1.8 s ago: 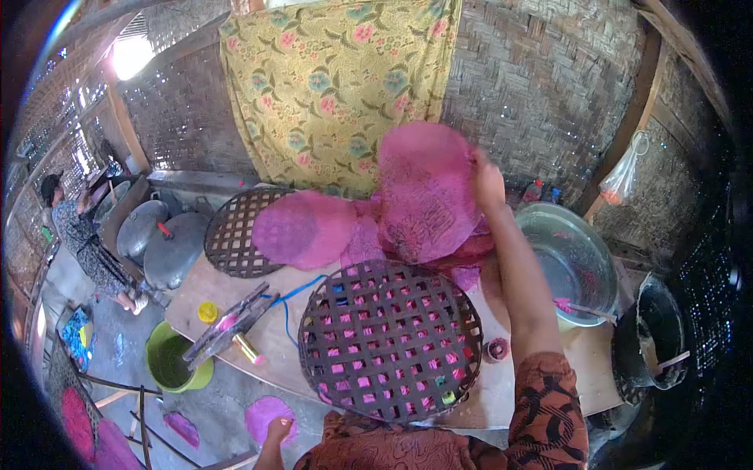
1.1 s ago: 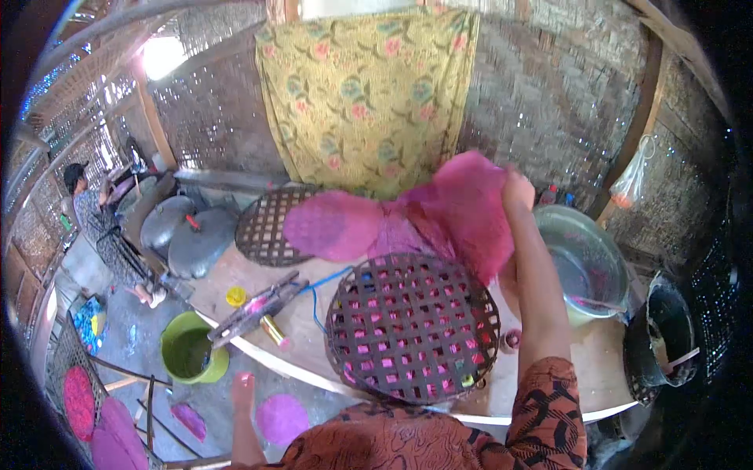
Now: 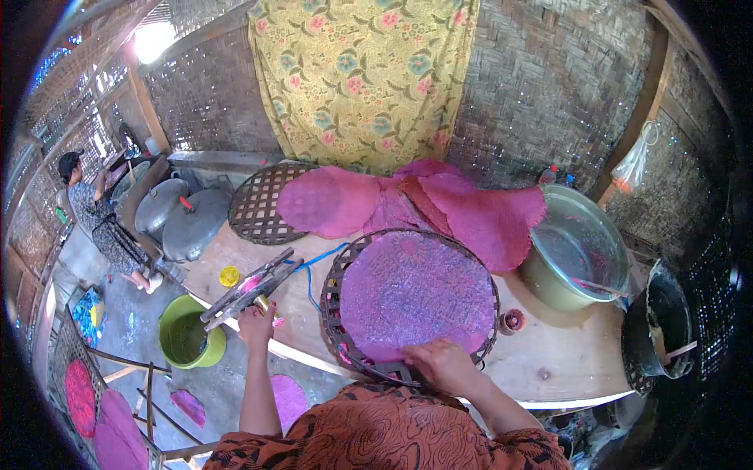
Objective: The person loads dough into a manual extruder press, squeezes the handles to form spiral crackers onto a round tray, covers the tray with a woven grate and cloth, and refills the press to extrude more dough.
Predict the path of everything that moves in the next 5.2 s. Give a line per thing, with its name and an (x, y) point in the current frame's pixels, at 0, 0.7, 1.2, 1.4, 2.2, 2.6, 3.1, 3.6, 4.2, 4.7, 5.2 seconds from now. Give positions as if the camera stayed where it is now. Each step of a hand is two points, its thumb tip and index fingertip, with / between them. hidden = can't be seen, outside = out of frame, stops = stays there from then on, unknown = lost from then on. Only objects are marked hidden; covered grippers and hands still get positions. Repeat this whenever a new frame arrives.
round magenta mesh cloth: (485, 221) (486, 208) (473, 185) (462, 204) (458, 210) stops
press barrel with handles and brass nozzle: (255, 294) (226, 281) (228, 308) (245, 308) (361, 278) (369, 281) (370, 274) (377, 274) (386, 259) (394, 251) (408, 246)
press plunger with wooden handles: (247, 284) (223, 265) (227, 292) (246, 289) (376, 235) (377, 260) (372, 252) (380, 255) (391, 240) (400, 234) (422, 233)
left hand: (273, 307)/(258, 312) (239, 300)/(229, 294) (240, 316)/(212, 299) (260, 316)/(243, 301) (233, 156)/(291, 149) (289, 218)/(306, 227) (272, 213)/(289, 226) (285, 207)/(301, 223) (368, 247)/(384, 266) (357, 267)/(364, 265) (361, 320)/(356, 285)
right hand: (419, 364)/(410, 349) (490, 220)/(501, 213) (481, 181)/(475, 178) (456, 210)/(451, 215) (447, 261)/(420, 294) (405, 259)/(407, 303) (403, 252)/(425, 288) (413, 254)/(437, 291) (432, 250)/(430, 281) (438, 252)/(437, 275) (460, 252)/(448, 273)

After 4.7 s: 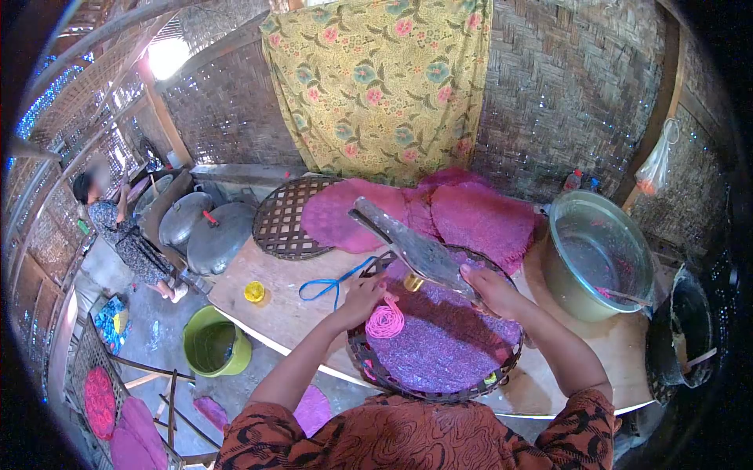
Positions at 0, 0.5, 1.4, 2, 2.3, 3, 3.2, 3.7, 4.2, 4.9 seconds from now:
press barrel with handles and brass nozzle: (419, 270) (433, 265) (353, 412) (323, 433) (307, 443) hidden outside (535, 306) (600, 183) (595, 210)
press plunger with wooden handles: (425, 253) (447, 251) (363, 386) outside outside outside outside (548, 258) (616, 213) hidden
dough-coated wooden spatula: (621, 295) (621, 295) (621, 295) (621, 295) (621, 295) (621, 295) (621, 295) (611, 293) (626, 275) (623, 281)
left hand: (383, 285)/(389, 282) (386, 338)/(381, 303) (410, 407)/(413, 365) (414, 443)/(431, 414) (336, 455)/(328, 431) unknown
right hand: (464, 271)/(463, 293) (485, 271)/(474, 291) (421, 374)/(437, 360) outside (615, 418)/(662, 371) (600, 409)/(592, 406) (656, 358)/(649, 356) (627, 292)/(627, 291) (646, 268)/(643, 271) (645, 281)/(645, 283)

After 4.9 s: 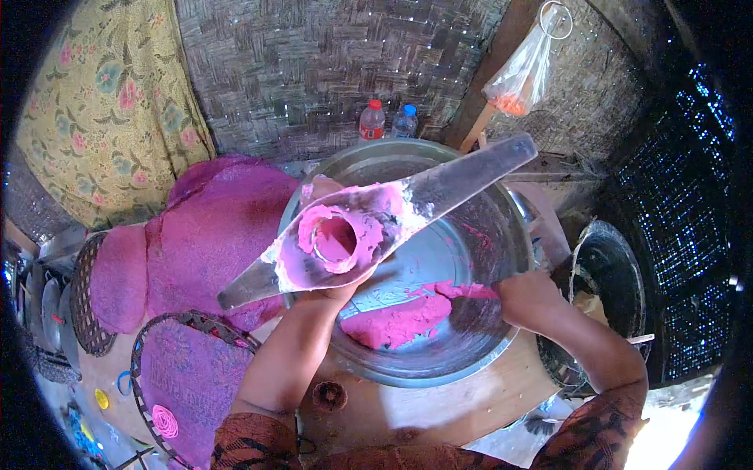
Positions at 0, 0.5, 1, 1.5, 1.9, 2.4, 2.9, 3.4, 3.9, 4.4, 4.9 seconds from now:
press barrel with handles and brass nozzle: (334, 239) (352, 231) (362, 228) (358, 230) (346, 229) (350, 223) (355, 217) hidden hidden (73, 406) (84, 413)
press plunger with wooden handles: hidden hidden hidden hidden hidden hidden (391, 249) (142, 405) hidden hidden hidden
dough-coated wooden spatula: (468, 291) (450, 299) (468, 287) (459, 289) (467, 296) (434, 314) (492, 346) hidden hidden hidden hidden
lump of pink dough: (394, 322) (394, 322) (394, 322) (394, 322) (394, 322) (393, 323) (438, 334) hidden hidden (83, 359) (89, 388)
left hand: (390, 231)/(372, 192) (395, 231)/(381, 192) (403, 237)/(397, 195) (396, 229)/(383, 195) (388, 230)/(380, 190) (395, 225)/(382, 187) (406, 221)/(398, 192) unknown
right hand: (508, 303)/(510, 300) (485, 310)/(485, 309) (503, 303)/(507, 302) (489, 306)/(493, 304) (503, 305)/(502, 302) (449, 333)/(451, 326) (545, 368)/(522, 359) unknown

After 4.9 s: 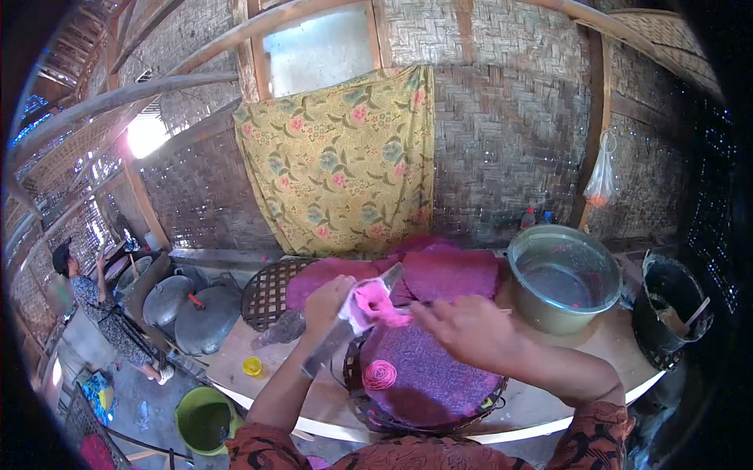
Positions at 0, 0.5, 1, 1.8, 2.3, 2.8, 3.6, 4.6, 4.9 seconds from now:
press barrel with handles and brass nozzle: (367, 303) (381, 313) (353, 290) (337, 281) (345, 307) (351, 310) (382, 354) (382, 310) (385, 321)
press plunger with wooden handles: (286, 327) (298, 320) (291, 316) (281, 310) (255, 245) (457, 311) (422, 322) (414, 280) (402, 290)
dough-coated wooden spatula: (398, 316) (403, 308) (354, 265) (494, 225) (590, 305) stops
lump of pink dough: (373, 297) (385, 310) (360, 281) (340, 283) (361, 313) (355, 310) hidden hidden hidden
left hand: (361, 302)/(354, 283) (379, 310)/(367, 294) (369, 294)/(360, 279) (326, 273)/(317, 263) (268, 258)/(272, 260) (352, 309)/(348, 296) (404, 367)/(406, 359) (353, 236)/(376, 227) (341, 265)/(361, 256)
right hand: (445, 327)/(422, 310) (431, 325)/(411, 308) (392, 325)/(382, 293) (526, 266)/(522, 255) (460, 281)/(446, 293) (462, 304)/(438, 307) (434, 356)/(427, 310) (461, 304)/(418, 338) (430, 299)/(417, 337)

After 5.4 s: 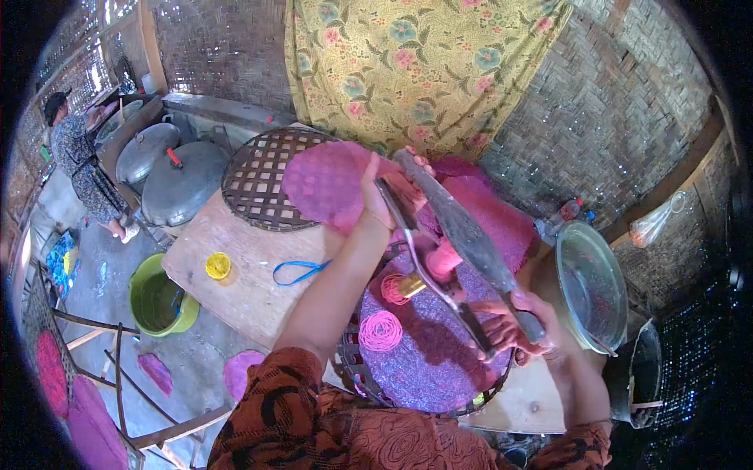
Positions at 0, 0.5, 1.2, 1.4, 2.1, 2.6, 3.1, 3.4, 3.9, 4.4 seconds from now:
press barrel with handles and brass nozzle: (426, 275) (422, 275) (444, 246) (455, 249) (453, 244) (454, 231) (424, 363) (417, 362) (422, 372) (423, 357)
press plunger with wooden handles: (468, 242) (459, 249) (479, 222) (480, 226) (477, 222) (480, 215) (456, 340) (454, 347) (458, 356) (451, 344)
left hand: (372, 150)/(408, 150) (363, 153)/(400, 157) (394, 135)/(424, 146) (398, 153)/(426, 160) (394, 137)/(424, 146) (404, 117)/(432, 132) (366, 237)/(395, 257) (350, 221)/(379, 243) (358, 222)/(380, 248) (365, 221)/(382, 249)
right hand: (517, 292)/(476, 309) (502, 301)/(467, 311) (522, 258)/(484, 284) (518, 253)/(500, 280) (519, 262)/(497, 283) (512, 261)/(490, 277) (499, 364)/(462, 389) (499, 374)/(467, 401) (500, 387)/(478, 412) (484, 374)/(463, 393)

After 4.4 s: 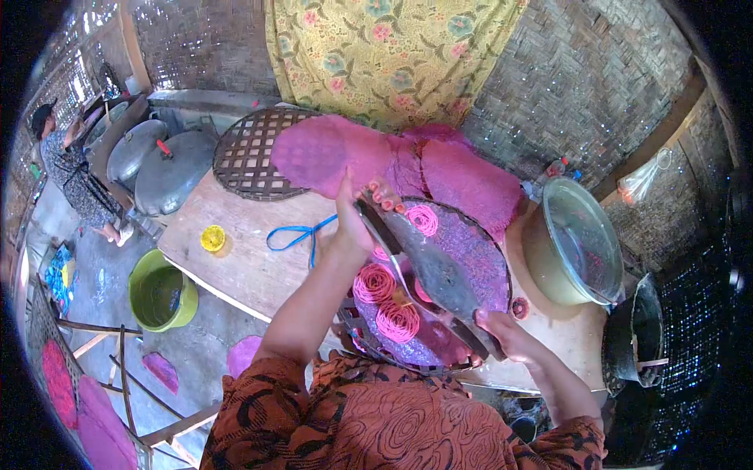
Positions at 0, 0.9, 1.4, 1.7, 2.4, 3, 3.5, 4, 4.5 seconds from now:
press barrel with handles and brass nozzle: (416, 294) (449, 255) (442, 263) (443, 239) (474, 229) (479, 233) (480, 223) (453, 187) (246, 216)
press plunger with wooden handles: (442, 278) (469, 235) (464, 244) (464, 226) (490, 214) (493, 221) (493, 208) (463, 173) (256, 201)
left hand: (349, 166)/(367, 190) (371, 141)/(392, 158) (372, 160)/(393, 178) (379, 124)/(396, 147) (397, 134)/(416, 149) (416, 137)/(431, 155) (412, 126)/(424, 144) (356, 121)/(378, 134) (58, 207)/(100, 237)
right hand: (481, 311)/(462, 336) (514, 259)/(504, 296) (498, 270)/(490, 298) (506, 244)/(484, 280) (528, 217)/(522, 260) (526, 236)/(527, 266) (535, 216)/(492, 230) (463, 227)/(446, 238) (488, 238)/(481, 203)

